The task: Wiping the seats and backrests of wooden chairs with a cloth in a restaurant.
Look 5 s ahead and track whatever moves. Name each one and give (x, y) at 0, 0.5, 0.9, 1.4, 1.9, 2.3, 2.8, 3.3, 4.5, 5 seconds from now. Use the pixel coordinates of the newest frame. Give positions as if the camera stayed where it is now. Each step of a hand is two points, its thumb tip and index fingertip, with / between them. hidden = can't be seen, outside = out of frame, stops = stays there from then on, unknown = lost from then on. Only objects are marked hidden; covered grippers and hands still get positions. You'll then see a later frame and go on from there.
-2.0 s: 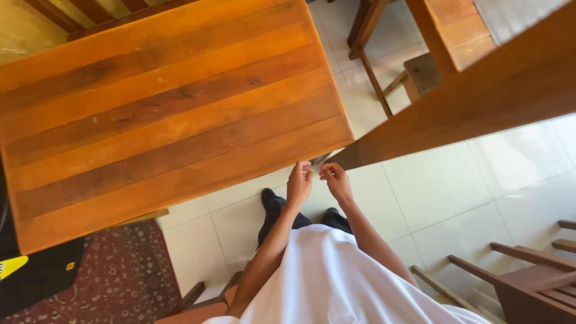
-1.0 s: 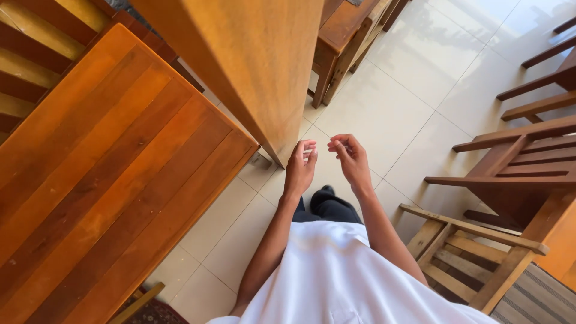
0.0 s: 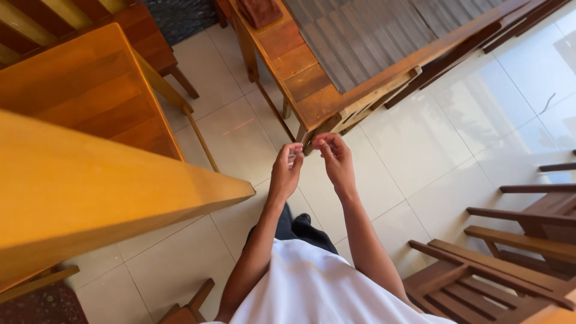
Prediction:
folded brown cloth: (259, 11) (259, 11) (259, 11) (259, 11) (259, 15) (273, 28) (291, 72) (300, 144) (235, 267) (200, 271)
left hand: (301, 154)/(300, 146) (295, 70)/(293, 64) (297, 27)/(294, 21) (266, 7)/(256, 1) (259, 11)/(241, 14) (266, 10)/(264, 14) (288, 60)/(278, 63) (302, 145)/(287, 150) (228, 303)/(218, 305) (184, 308)/(180, 309)
right hand: (322, 140)/(318, 139) (314, 64)/(311, 64) (308, 10)/(306, 11) outside (269, 5)/outside (281, 4)/(280, 2) (299, 44)/(293, 41) (306, 133)/(290, 132) (226, 277)/(216, 273) (182, 282)/(174, 277)

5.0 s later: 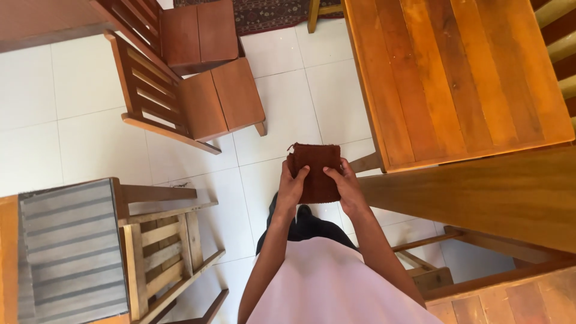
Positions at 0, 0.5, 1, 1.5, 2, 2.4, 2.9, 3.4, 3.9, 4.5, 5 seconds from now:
folded brown cloth: (316, 172) (313, 112) (306, 61) (311, 18) outside outside outside outside outside (192, 21) (150, 14)
left hand: (306, 166)/(299, 157) (305, 102)/(301, 97) (299, 53)/(296, 50) (301, 11)/(295, 8) (266, 1)/outside outside outside outside (220, 4)/(212, 10) (197, 31)/(181, 41) (161, 28)/(141, 24)
right hand: (326, 168)/(328, 158) (324, 110)/(329, 104) (317, 59)/(321, 55) (321, 14)/(322, 12) outside outside outside outside outside (202, 21)/(177, 6) (161, 12)/(142, 12)

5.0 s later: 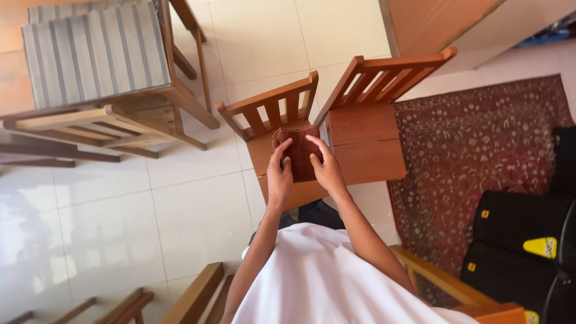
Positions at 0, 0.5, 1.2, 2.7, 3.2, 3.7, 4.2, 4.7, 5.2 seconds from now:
folded brown cloth: (297, 151) (278, 127) (233, 103) (313, 78) (296, 88) (243, 106) (223, 113) (217, 104) (249, 100)
left hand: (287, 160)/(289, 140) (274, 137)/(270, 119) (239, 126)/(226, 103) (307, 98)/(305, 73) (292, 110)/(286, 86) (245, 125)/(233, 102) (225, 137)/(209, 106) (223, 127)/(207, 99) (252, 123)/(242, 96)
right hand: (311, 155)/(308, 136) (290, 127)/(282, 114) (247, 118)/(232, 96) (318, 91)/(308, 69) (297, 103)/(291, 83) (254, 118)/(242, 100) (232, 121)/(217, 99) (226, 113)/(210, 94) (261, 109)/(247, 90)

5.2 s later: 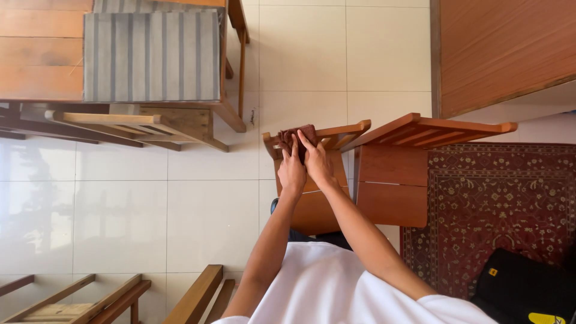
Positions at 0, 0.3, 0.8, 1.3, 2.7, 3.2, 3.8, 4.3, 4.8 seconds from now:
folded brown cloth: (298, 140) (331, 138) (346, 142) (362, 138) (338, 200) (320, 211) (340, 220) (323, 212) (317, 195)
left hand: (296, 162)/(292, 135) (327, 157)/(328, 129) (344, 164)/(348, 135) (352, 164)/(357, 132) (332, 215)/(333, 193) (315, 228)/(316, 206) (335, 235)/(335, 218) (319, 223)/(317, 208) (317, 206)/(316, 193)
right hand: (308, 151)/(299, 131) (337, 148)/(337, 125) (352, 151)/(361, 127) (364, 148)/(367, 129) (349, 204)/(349, 188) (333, 218)/(331, 201) (352, 225)/(350, 210) (333, 217)/(330, 204) (320, 206)/(318, 193)

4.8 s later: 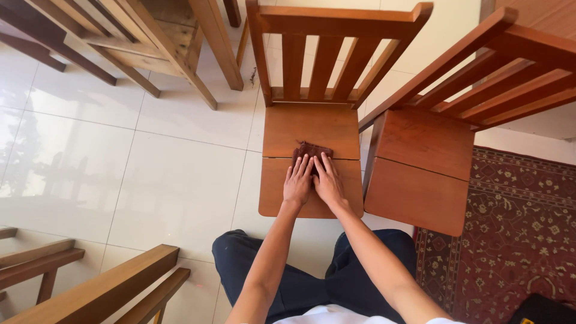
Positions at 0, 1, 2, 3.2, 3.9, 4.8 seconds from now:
folded brown cloth: (312, 159) (278, 154) (274, 171) (297, 128) (333, 139) (327, 193)
left hand: (310, 176)/(312, 157) (275, 169)/(270, 148) (272, 187)/(266, 168) (297, 138)/(290, 121) (336, 153)/(328, 134) (332, 210)/(321, 191)
right hand: (315, 177)/(315, 156) (278, 171)/(276, 150) (276, 191)/(272, 171) (300, 144)/(297, 124) (338, 159)/(339, 139) (335, 211)/(333, 193)

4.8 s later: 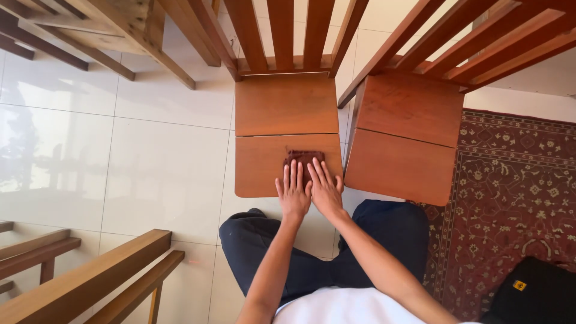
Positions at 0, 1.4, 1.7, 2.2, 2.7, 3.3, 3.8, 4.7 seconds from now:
folded brown cloth: (304, 165) (321, 88) (322, 103) (332, 178) (349, 188) (369, 216) (336, 231) (65, 229)
left hand: (311, 182)/(298, 163) (325, 101)/(323, 78) (326, 115)/(325, 94) (328, 193)/(332, 166) (344, 184)/(344, 179) (368, 218)/(362, 192) (323, 241)/(306, 189) outside
right hand: (313, 183)/(310, 164) (326, 101)/(330, 79) (334, 115)/(331, 96) (343, 184)/(333, 166) (371, 188)/(366, 162) (389, 204)/(392, 185) (361, 226)/(371, 189) (90, 222)/(132, 172)

